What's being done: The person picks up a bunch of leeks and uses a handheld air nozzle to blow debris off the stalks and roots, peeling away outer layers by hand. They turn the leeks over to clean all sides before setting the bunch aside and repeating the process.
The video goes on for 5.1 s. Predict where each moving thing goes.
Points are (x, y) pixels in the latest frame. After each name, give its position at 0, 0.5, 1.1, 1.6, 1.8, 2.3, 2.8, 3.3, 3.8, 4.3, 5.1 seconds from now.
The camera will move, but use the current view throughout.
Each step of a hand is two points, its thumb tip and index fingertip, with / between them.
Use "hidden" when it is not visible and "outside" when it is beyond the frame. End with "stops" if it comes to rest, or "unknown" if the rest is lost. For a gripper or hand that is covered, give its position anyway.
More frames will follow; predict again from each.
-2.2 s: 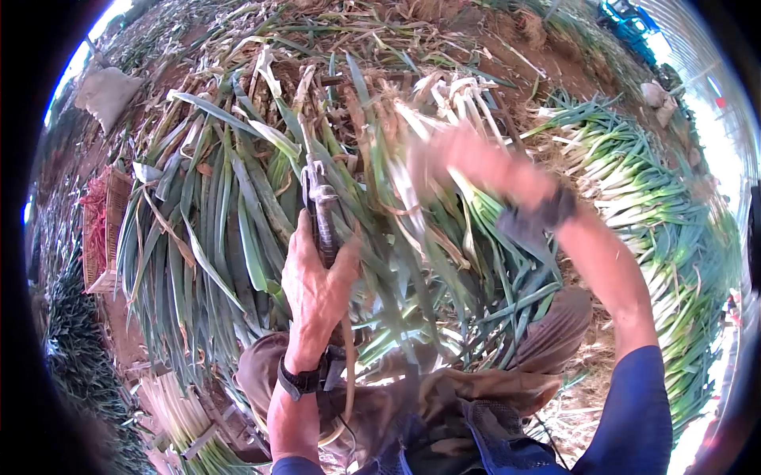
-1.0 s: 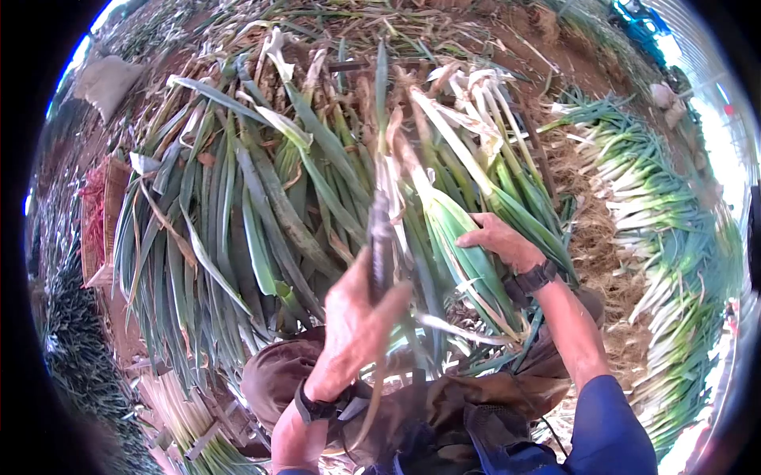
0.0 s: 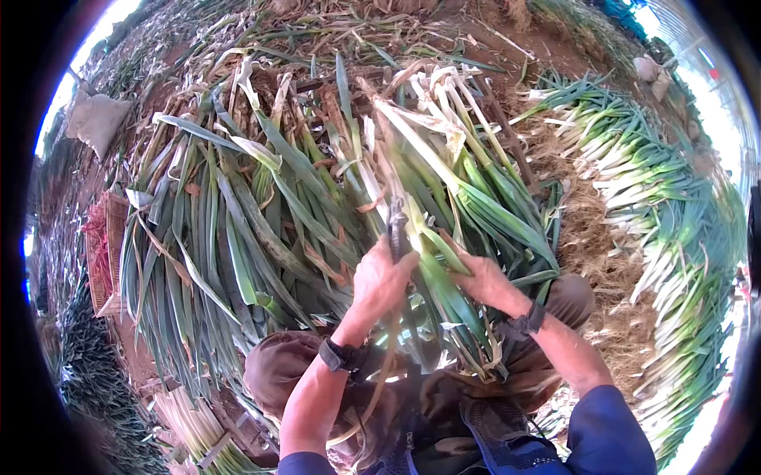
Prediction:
metal air nozzle with hose: (397, 226) (382, 232) (377, 218) (409, 231) (393, 245) (364, 219) (404, 260) (387, 218) (390, 188) (388, 215) (352, 244)
single leek: (426, 247) (417, 246) (448, 244) (502, 147) (479, 156) (481, 164) (481, 164) (481, 164) (481, 164) hidden hidden
single leek: hidden hidden hidden hidden hidden (385, 154) (415, 214) (413, 254) (422, 262) (478, 156) (421, 175)
left hand: (413, 252)/(396, 245) (403, 270)/(382, 260) (400, 252)/(379, 240) (413, 279)/(391, 241) (408, 284)/(376, 250) (385, 264)/(344, 231) (417, 304)/(387, 268) (407, 246)/(386, 242) (409, 215)/(384, 210) (408, 260)/(372, 225) (371, 286)/(344, 267)
right hand: (452, 277)/(448, 257) (422, 257)/(434, 212) (461, 280)/(448, 249) (499, 172)/(496, 141) (488, 180)/(482, 167) (399, 169)/(399, 139) (416, 235)/(425, 204) (415, 283)/(417, 255) (427, 287)/(430, 253) (473, 189)/(485, 159) (397, 224)/(397, 209)

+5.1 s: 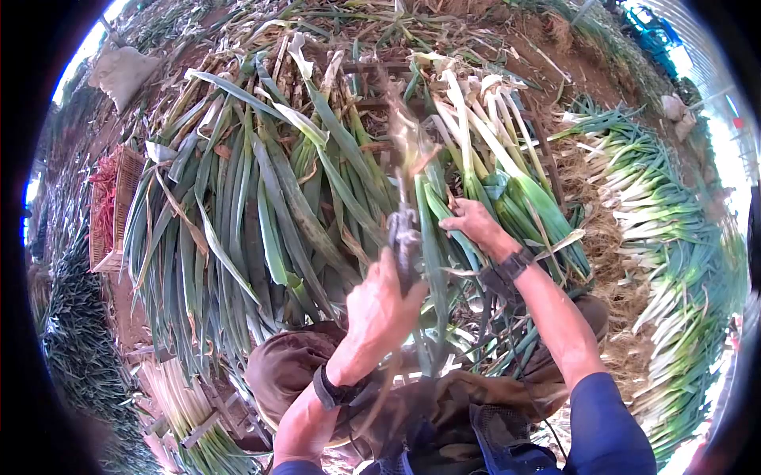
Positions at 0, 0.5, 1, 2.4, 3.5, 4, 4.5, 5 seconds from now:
metal air nozzle with hose: (404, 235) (419, 238) (392, 211) (437, 270) (426, 206) (430, 239) (414, 221) (411, 233)
single leek: (430, 196) (436, 221) (430, 250) (445, 215) (459, 235) (464, 237) (590, 93) (506, 199)
left hand: (420, 281)/(391, 258) (438, 278)/(412, 263) (412, 250)/(389, 238) (450, 316)/(426, 294) (443, 240)/(420, 226) (447, 276)/(418, 263) (433, 269)/(396, 228) (426, 283)/(387, 239)
right hand: (441, 222)/(441, 207) (448, 261)/(462, 206) (438, 271)/(447, 250) (442, 236)/(462, 187) (461, 253)/(452, 239) (458, 250)/(460, 225) (588, 120)/(558, 85) (504, 221)/(509, 198)

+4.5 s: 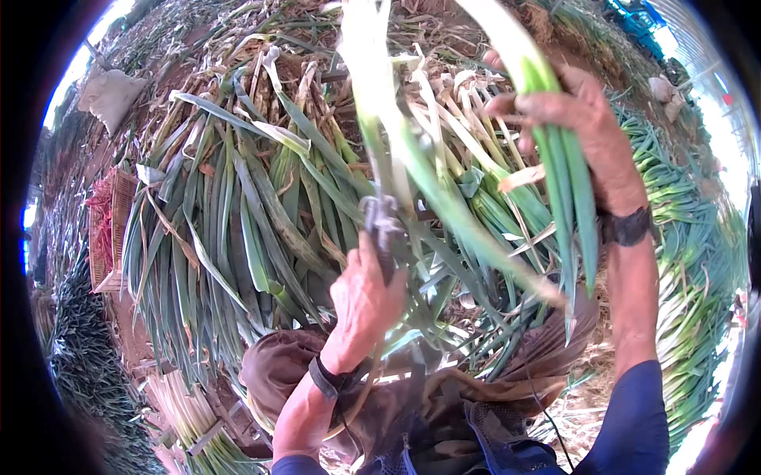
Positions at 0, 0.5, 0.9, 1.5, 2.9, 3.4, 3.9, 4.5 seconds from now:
metal air nozzle with hose: (382, 223) (381, 235) (360, 224) (371, 250) (386, 191) (405, 196) hidden hidden
single leek: (533, 74) (483, 193) (466, 186) (466, 186) (466, 186) hidden hidden hidden
single leek: hidden (355, 166) (352, 166) (376, 208) (483, 218) (512, 186) (510, 186) hidden
left hand: (403, 268)/(365, 231) (398, 282)/(358, 243) (375, 271)/(331, 235) (387, 288)/(364, 275) (407, 222)/(369, 201) (411, 211)/(400, 188) (348, 173)/(339, 161) (459, 146)/(439, 153)
right hand: (522, 101)/(498, 71) (480, 216)/(486, 192) (364, 194)/(372, 183) (395, 235)/(399, 230) (470, 253)/(459, 246) (497, 210)/(504, 205) (500, 207)/(500, 206) (537, 161)/(541, 153)

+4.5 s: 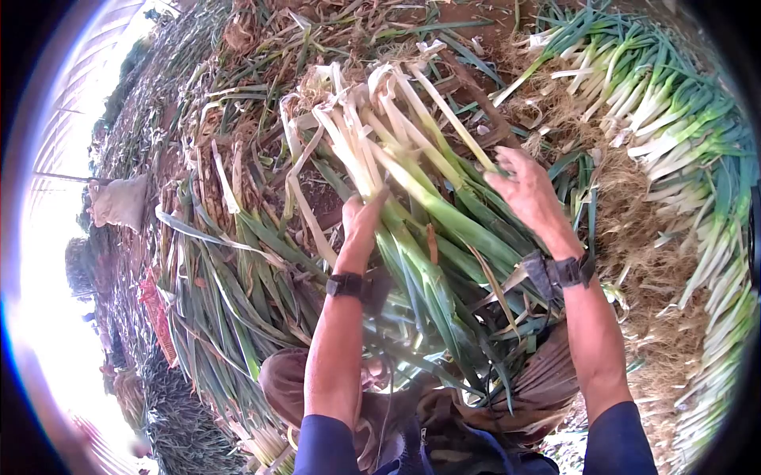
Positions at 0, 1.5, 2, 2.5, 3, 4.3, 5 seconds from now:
bunch of peeled leeks: (419, 208) (382, 236) (387, 230) (342, 292) (300, 380) (478, 474) (487, 469)
left hand: (386, 184)/(376, 194) (351, 230)/(362, 228) (361, 225)/(378, 227) (314, 334)/(330, 308) (295, 429)/(293, 376) outside/(478, 474) outside
right hand: (482, 176)/(495, 152) (403, 281)/(419, 251) (397, 219)/(417, 205) (360, 319)/(358, 291) (320, 446)/(305, 360) outside/(473, 466) outside/(505, 470)

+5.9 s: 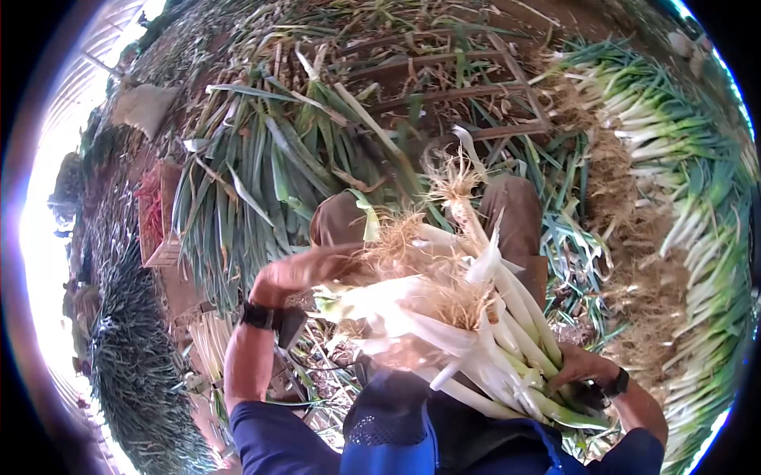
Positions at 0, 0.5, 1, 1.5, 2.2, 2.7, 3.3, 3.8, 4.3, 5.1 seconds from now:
bunch of peeled leeks: (499, 356) (491, 346) (458, 318) (488, 349) (488, 354) (488, 356) (512, 350) (521, 346) (529, 345) (491, 352)
clump of loose leek skins: (363, 303) (382, 300) (240, 224) (271, 310) (190, 33) hidden hidden hidden hidden hidden
left hand: (335, 296)/(375, 258) (392, 314)/(388, 270) (272, 214)/(270, 212) (273, 343)/(272, 337) (323, 184)/(344, 149) (396, 225)/(394, 210) (364, 178)/(361, 176) (354, 166)/(352, 147) (439, 273)/(457, 262) (400, 166)/(401, 166)
right hand: (543, 394)/(526, 357) (541, 382)/(519, 351) (523, 370)/(500, 336) (543, 384)/(516, 346) (530, 394)/(508, 346) (531, 397)/(507, 351) (545, 389)/(527, 352) (546, 387)/(533, 352) (548, 388)/(534, 357) (535, 394)/(517, 356)

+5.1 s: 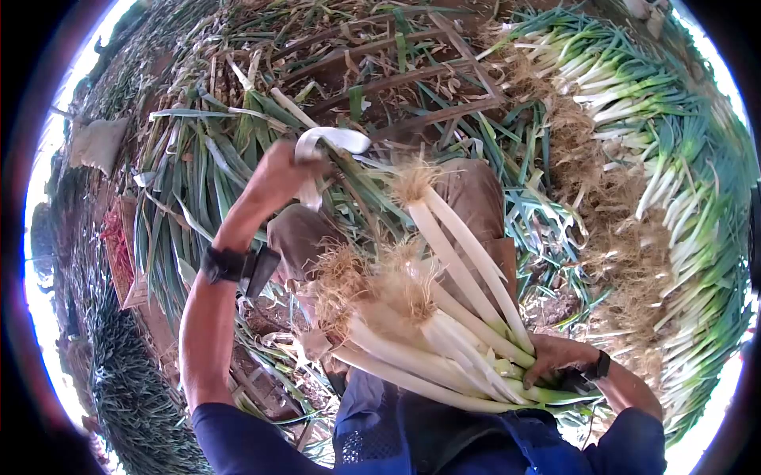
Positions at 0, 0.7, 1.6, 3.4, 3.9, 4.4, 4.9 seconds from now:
bunch of peeled leeks: (470, 350) (474, 359) (418, 323) (427, 225) (427, 249) (466, 239) (683, 117)
white strip of leek skin: (331, 140) (324, 178) (279, 157) (279, 157) (279, 157) (279, 157) hidden
left hand: (336, 172)/(338, 171) (283, 201)/(287, 160) (409, 346)/(453, 317) (373, 313)/(367, 245) (385, 310)/(378, 233) (422, 335)/(416, 267) (690, 187)/(683, 138)
right hand: (522, 387)/(498, 350) (523, 385)/(497, 348) (471, 345)/(417, 301) (484, 209)/(481, 188) (439, 298)/(426, 287) (479, 279)/(455, 253) (664, 139)/(670, 112)

